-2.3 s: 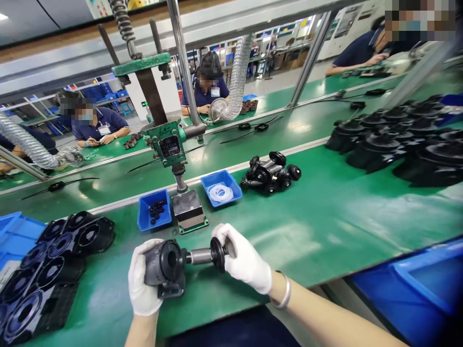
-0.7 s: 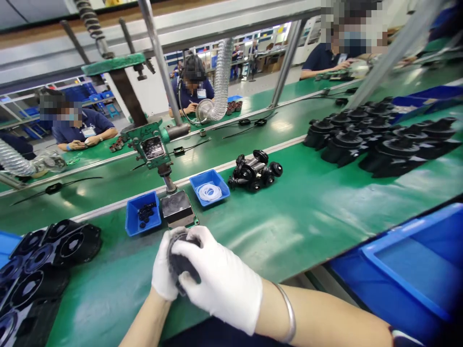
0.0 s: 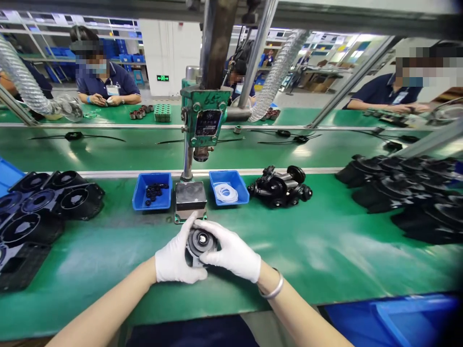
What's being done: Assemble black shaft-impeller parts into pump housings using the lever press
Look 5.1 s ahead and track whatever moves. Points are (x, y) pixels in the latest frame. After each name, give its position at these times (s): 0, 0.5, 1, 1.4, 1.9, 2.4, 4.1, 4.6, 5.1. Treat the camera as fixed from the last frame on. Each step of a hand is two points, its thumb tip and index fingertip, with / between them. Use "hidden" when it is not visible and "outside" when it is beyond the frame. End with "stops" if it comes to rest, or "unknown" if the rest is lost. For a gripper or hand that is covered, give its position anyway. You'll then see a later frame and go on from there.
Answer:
black pump housing: (200, 249) (203, 247) (201, 248) (202, 247) (226, 243) (216, 251) (203, 249) (203, 250) (206, 249)
black shaft-impeller part: (202, 239) (206, 239) (204, 240) (203, 233) (233, 238) (216, 239) (203, 240) (202, 242) (204, 237)
white sealing ring: hidden hidden hidden hidden hidden hidden hidden (224, 189) (204, 236)
right hand: (200, 256)/(193, 225) (202, 262)/(191, 226) (226, 238)/(219, 221) (196, 276)/(194, 243) (213, 267)/(210, 254) (212, 270)/(206, 258) (260, 221)/(236, 233) (231, 184)/(228, 186) (214, 233)/(209, 237)

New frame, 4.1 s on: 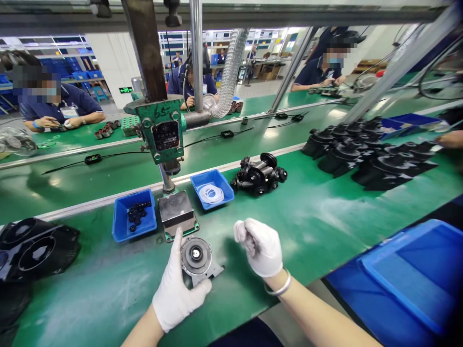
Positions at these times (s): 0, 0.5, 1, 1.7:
white sealing ring: hidden (206, 192) (195, 251) (199, 258)
left hand: (201, 278)/(178, 231) (200, 277)/(180, 233) (184, 267)/(186, 244) (188, 294)/(193, 286)
right hand: (245, 219)/(226, 237) (212, 186)/(210, 188) (205, 245)/(200, 251) (214, 285)/(220, 275)

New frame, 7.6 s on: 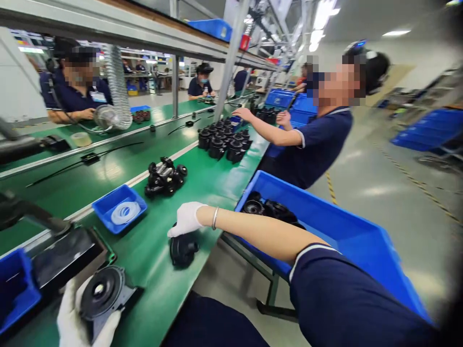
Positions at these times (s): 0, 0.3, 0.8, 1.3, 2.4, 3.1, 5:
black pump housing: (107, 300) (111, 299) (112, 299) (104, 310) (99, 316) (45, 253) (44, 246)
black shaft-impeller part: (100, 290) (106, 289) (110, 287) hidden hidden hidden hidden
black ribbed pump cover: (183, 250) (165, 251) (163, 250) (105, 284) (106, 286) (38, 240) (39, 230)
left hand: (116, 300)/(75, 275) (117, 307)/(74, 284) (118, 309)/(80, 279) (118, 320)/(97, 274) (119, 316)/(92, 278) (57, 255)/(25, 227) (57, 252)/(27, 225)
right hand: (167, 239)/(185, 230) (153, 214)/(168, 222) (164, 265)/(154, 246) (98, 292)/(88, 274) (96, 298)/(84, 267) unknown

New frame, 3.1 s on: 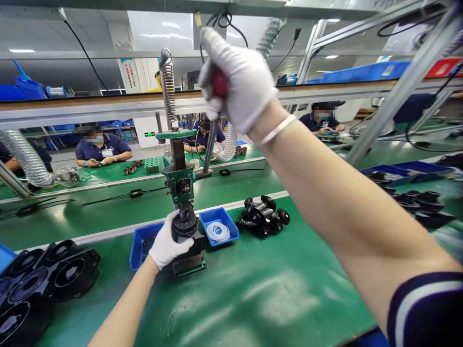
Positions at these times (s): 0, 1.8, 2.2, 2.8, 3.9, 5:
black pump housing: (186, 234) (187, 229) (185, 232) (186, 241) (202, 303) (200, 302)
black ribbed pump cover: (185, 224) (188, 218) (185, 221) (186, 230) (201, 287) (199, 285)
press lever with red knob: (213, 130) hidden (269, 190) (251, 163) (205, 123) (205, 123)
left hand: (192, 240)/(181, 213) (194, 238)/(182, 212) (192, 241)/(182, 213) (191, 257)/(182, 221) (201, 328)/(195, 267) (200, 325)/(192, 264)

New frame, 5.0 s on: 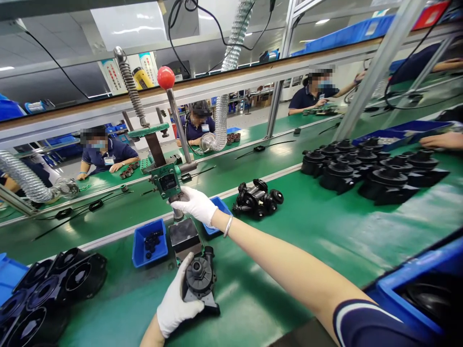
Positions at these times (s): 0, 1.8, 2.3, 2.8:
black pump housing: (200, 286) (185, 283) (204, 276) (237, 260)
black ribbed pump cover: (199, 272) (186, 270) (206, 272) (239, 257)
left hand: (200, 306)/(192, 254) (195, 304)/(173, 252) unknown
right hand: (171, 205)/(170, 191) (199, 276)/(191, 252) (197, 291)/(196, 272) (235, 279)/(236, 254)

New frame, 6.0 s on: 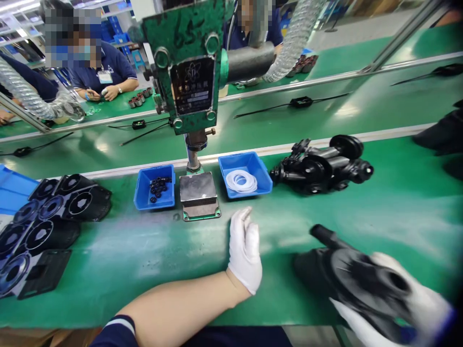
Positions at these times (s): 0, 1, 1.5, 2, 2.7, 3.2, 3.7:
black pump housing: hidden outside (450, 135) outside stops
black shaft-impeller part: hidden hidden (348, 174) (348, 174) (339, 152) (342, 160) (441, 135)
left hand: (251, 222)/(250, 209) (261, 228)/(258, 214) (254, 219)/(259, 219) (269, 227)/(267, 222) (281, 233)/(277, 221) (332, 230)/(313, 195) (341, 200)/(341, 152)

